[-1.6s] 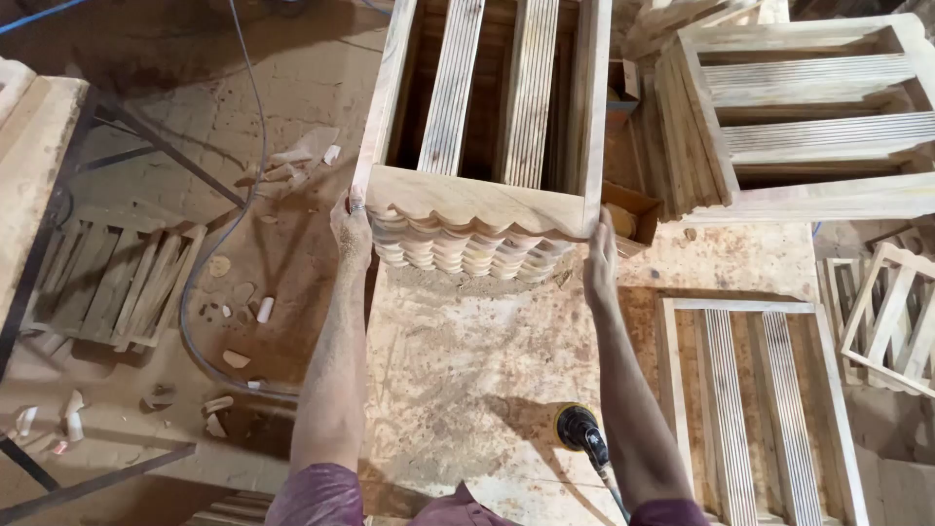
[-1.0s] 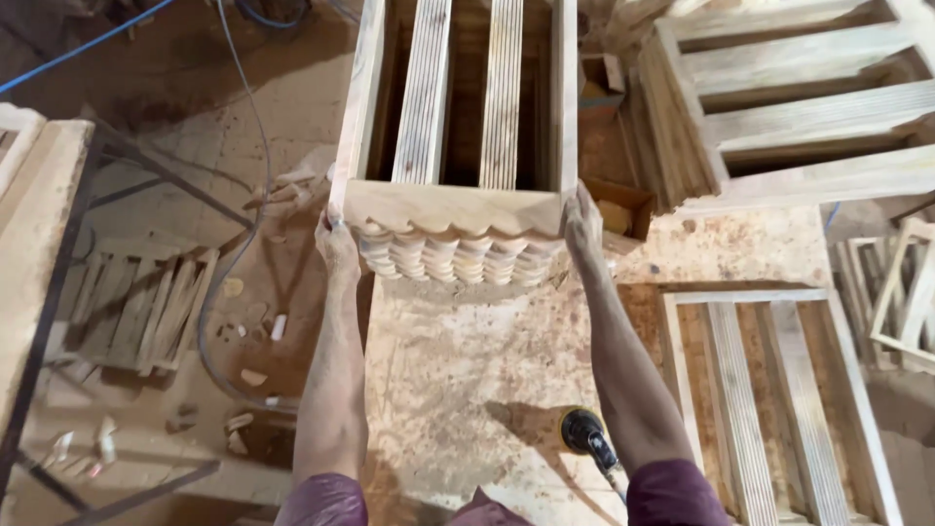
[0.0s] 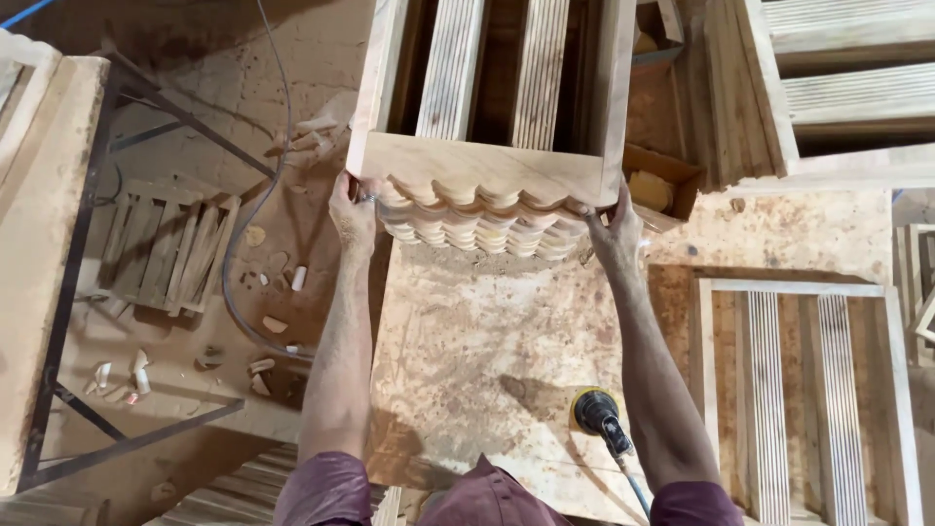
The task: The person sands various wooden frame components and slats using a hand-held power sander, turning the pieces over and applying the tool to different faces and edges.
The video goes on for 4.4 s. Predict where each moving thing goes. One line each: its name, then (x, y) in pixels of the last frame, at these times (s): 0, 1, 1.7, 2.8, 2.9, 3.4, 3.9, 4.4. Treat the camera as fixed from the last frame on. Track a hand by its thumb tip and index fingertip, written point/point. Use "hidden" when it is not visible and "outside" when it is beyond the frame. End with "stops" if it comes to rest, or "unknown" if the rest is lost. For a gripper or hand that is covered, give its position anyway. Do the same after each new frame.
slatted wooden frame: (804, 406) (778, 414) (656, 437) (512, 358) (510, 354) (507, 362) stops
slatted wooden frame with scalloped edge: (494, 70) (521, 146) stops
black and yellow power sander: (598, 415) (598, 415) hidden outside outside (495, 434) (460, 491) (465, 477)
worn sanding disc: hidden hidden hidden hidden hidden (516, 426) (483, 483) (482, 470)
left hand: (376, 180)/(357, 165) (544, 421)/(554, 409) (618, 434)/(597, 439) (514, 470)/(510, 437) (519, 456)/(510, 441) (513, 436)/(515, 400) outside/(485, 451) outside/(486, 440)
right hand: (582, 207)/(618, 173) (693, 470)/(705, 472) (670, 515)/(684, 484) outside outside outside/(504, 525) outside/(477, 517) (492, 521)/(488, 488)

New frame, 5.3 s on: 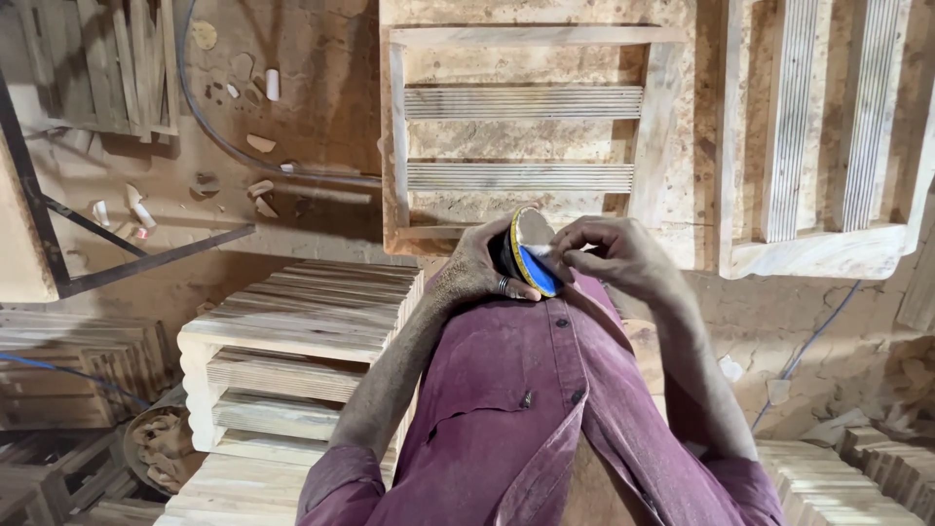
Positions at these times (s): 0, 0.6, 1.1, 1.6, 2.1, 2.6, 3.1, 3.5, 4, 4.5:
worn sanding disc: (538, 237) (586, 218) (572, 168) hidden hidden hidden hidden hidden hidden hidden
left hand: (538, 303)/(532, 210) (534, 305)/(536, 207) (535, 307)/(550, 227) (536, 301)/(524, 223) (534, 301)/(516, 222) (541, 280)/(534, 217) (530, 290)/(530, 224) (527, 292)/(530, 217) (516, 294)/(514, 216) (526, 291)/(522, 233)
right hand: (560, 260)/(555, 254) (618, 189)/(590, 190) (591, 185)/(607, 172) (621, 67)/outside (506, 151)/(488, 135) (584, 238)/(572, 220) (567, 238)/(564, 224) (726, 48)/(710, 61) (609, 133)/(605, 131) (589, 165)/(574, 174)

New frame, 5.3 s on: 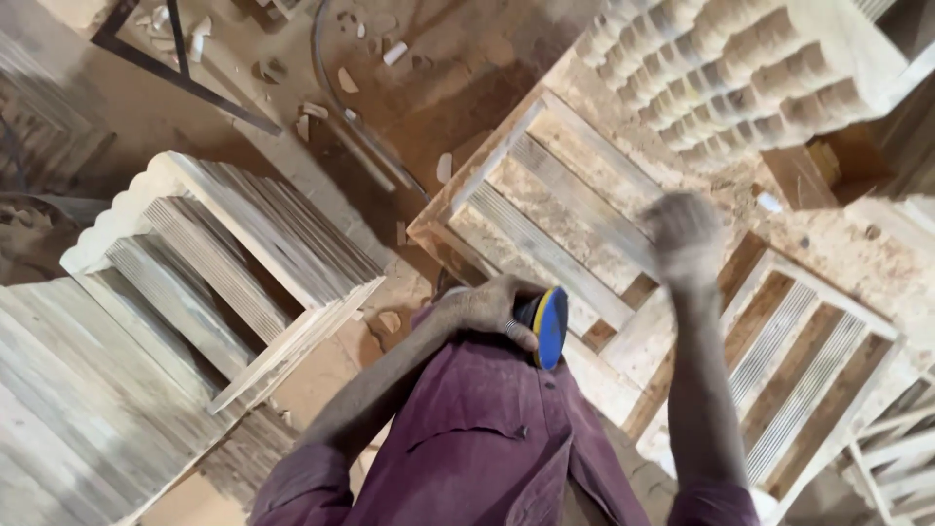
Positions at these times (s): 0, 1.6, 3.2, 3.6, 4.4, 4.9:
black and yellow power sander: (542, 324) (497, 298) hidden (487, 331) (469, 316) (466, 320)
fresh tan sanding disc: hidden hidden (787, 169) (658, 260) (564, 298) (558, 294)
left hand: (533, 349)/(554, 295) (497, 315)/(508, 280) unknown
right hand: (668, 183)/(675, 190) (504, 156)/(500, 136) (818, 177)/(815, 175) (680, 273)/(678, 267) (596, 285)/(604, 271) (577, 272)/(578, 268)

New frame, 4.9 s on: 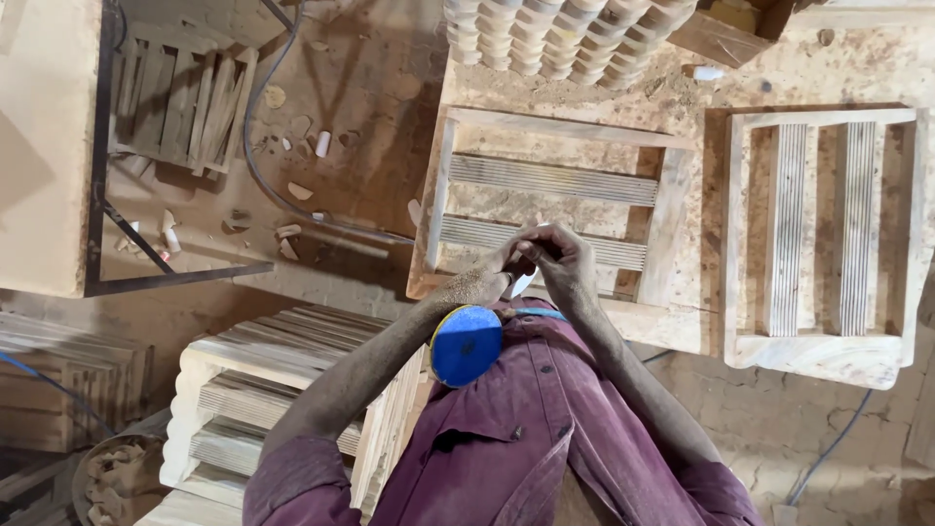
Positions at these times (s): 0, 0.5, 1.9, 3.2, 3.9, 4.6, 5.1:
black and yellow power sander: (467, 343) (469, 340) (474, 327) (692, 244) (768, 297) (659, 270) (658, 267)
fresh tan sanding disc: (524, 272) (518, 252) (563, 282) (471, 306) (585, 205) (630, 226) (629, 224)
white backing paper: hidden hidden (613, 179) (338, 246) stops
left hand: (507, 273)/(535, 230) (513, 274)/(524, 215) (536, 264)/(537, 262) (472, 267)/(506, 257) (545, 181)/(601, 161) (638, 248)/(675, 189) (636, 246)/(676, 192)
right hand: (523, 245)/(523, 240) (519, 245)/(519, 243) (622, 207)/(625, 195) (678, 256)/(724, 240) (749, 321)/(812, 300) (641, 305)/(713, 277) (636, 305)/(707, 273)

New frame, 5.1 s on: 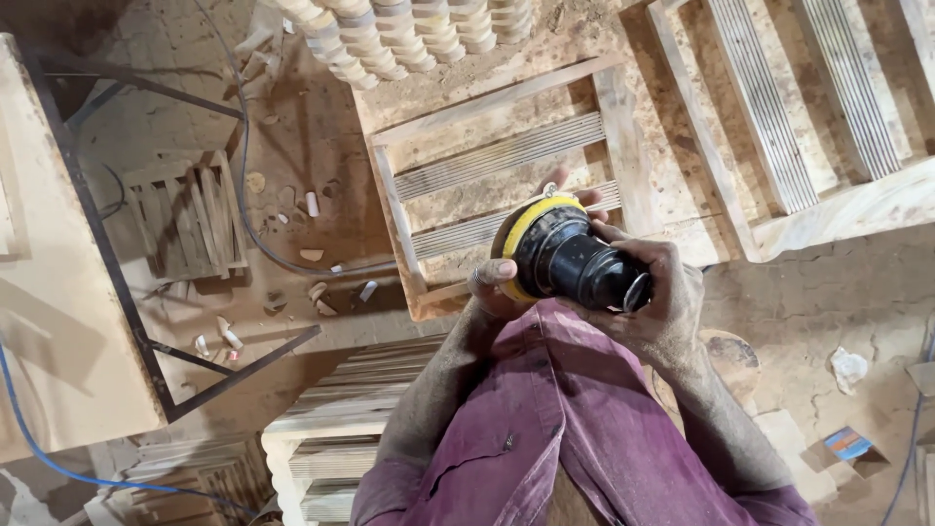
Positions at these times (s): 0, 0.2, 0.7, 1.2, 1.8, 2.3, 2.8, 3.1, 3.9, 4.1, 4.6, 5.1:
slatted wooden frame: (505, 178) (505, 178) (505, 178) (505, 178) (505, 178) (505, 178) (505, 178) (505, 178) (505, 178) (512, 196) (514, 219) (509, 220)
black and yellow power sander: (570, 259) (570, 261) (572, 249) (678, 218) (541, 247) (571, 234) (530, 241) (521, 273) (675, 241) (653, 236) (608, 63) (617, 83)
fresh tan sanding disc: (514, 234) (515, 234) (515, 233) hidden hidden (537, 174) hidden hidden hidden hidden hidden hidden
left hand: (515, 266)/(562, 168) (518, 268)/(563, 169) (468, 222)/(558, 166) (693, 285)/(688, 231) (615, 238)/(626, 214) (557, 208)/(607, 163) (478, 222)/(525, 209) (475, 257)/(518, 256) (486, 227)/(470, 209) (504, 193)/(476, 170) (514, 208)/(482, 185) (510, 205)/(478, 181)
right hand: (566, 306)/(621, 245) (567, 307)/(620, 246) (575, 292)/(616, 234) (705, 205)/(656, 115) (566, 277)/(551, 285) (651, 326)/(617, 263) (546, 274)/(568, 233) (538, 301)/(549, 254) (668, 250)/(697, 225) (644, 245)/(663, 226) (606, 66)/(620, 45) (613, 84)/(628, 56)

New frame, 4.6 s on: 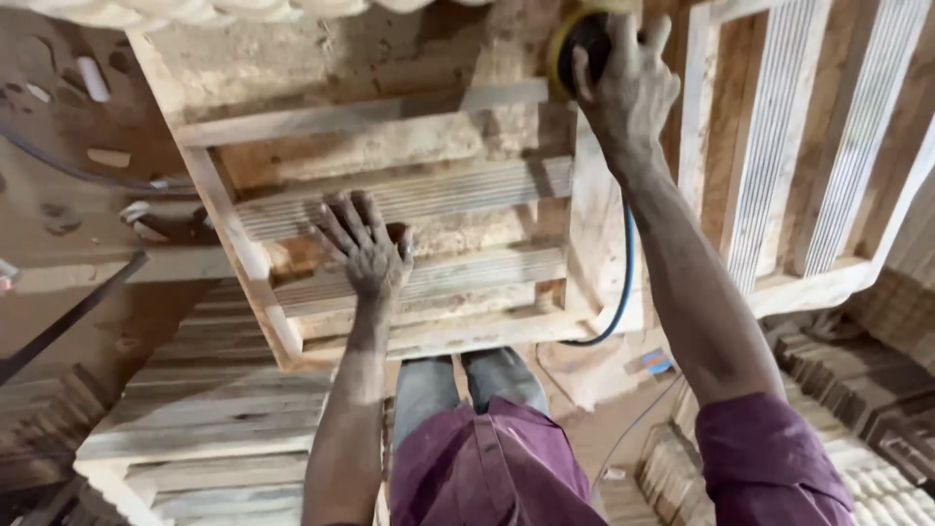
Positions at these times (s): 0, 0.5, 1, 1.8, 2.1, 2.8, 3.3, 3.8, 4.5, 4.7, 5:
slatted wooden frame: (409, 231) (402, 238) (409, 221) (429, 233) (441, 245) (436, 246) (430, 225) (431, 231) (444, 237) (442, 227) (432, 231)
black and yellow power sander: (587, 53) (592, 91) (602, 108) (613, 145) (616, 226) (621, 313) (620, 206) (636, 68) (379, 117) (305, 121) (238, 157)
left hand: (411, 224)/(364, 190) (407, 223)/(358, 192) (411, 215)/(366, 184) (414, 218)/(368, 182) (420, 217)/(371, 184) (426, 206)/(374, 174) (431, 212)/(379, 174) (447, 222)/(400, 186) (344, 306)/(301, 309) (335, 318)/(299, 322) (338, 302)/(312, 304)
right hand: (583, 54)/(616, 29) (584, 85)/(622, 55) (603, 105)/(634, 79) (614, 159)/(644, 139) (603, 235)/(626, 233) (612, 316)/(633, 315) (610, 214)/(635, 209) (633, 58)/(665, 28) (370, 109)/(371, 66) (298, 122)/(292, 77) (228, 160)/(210, 122)

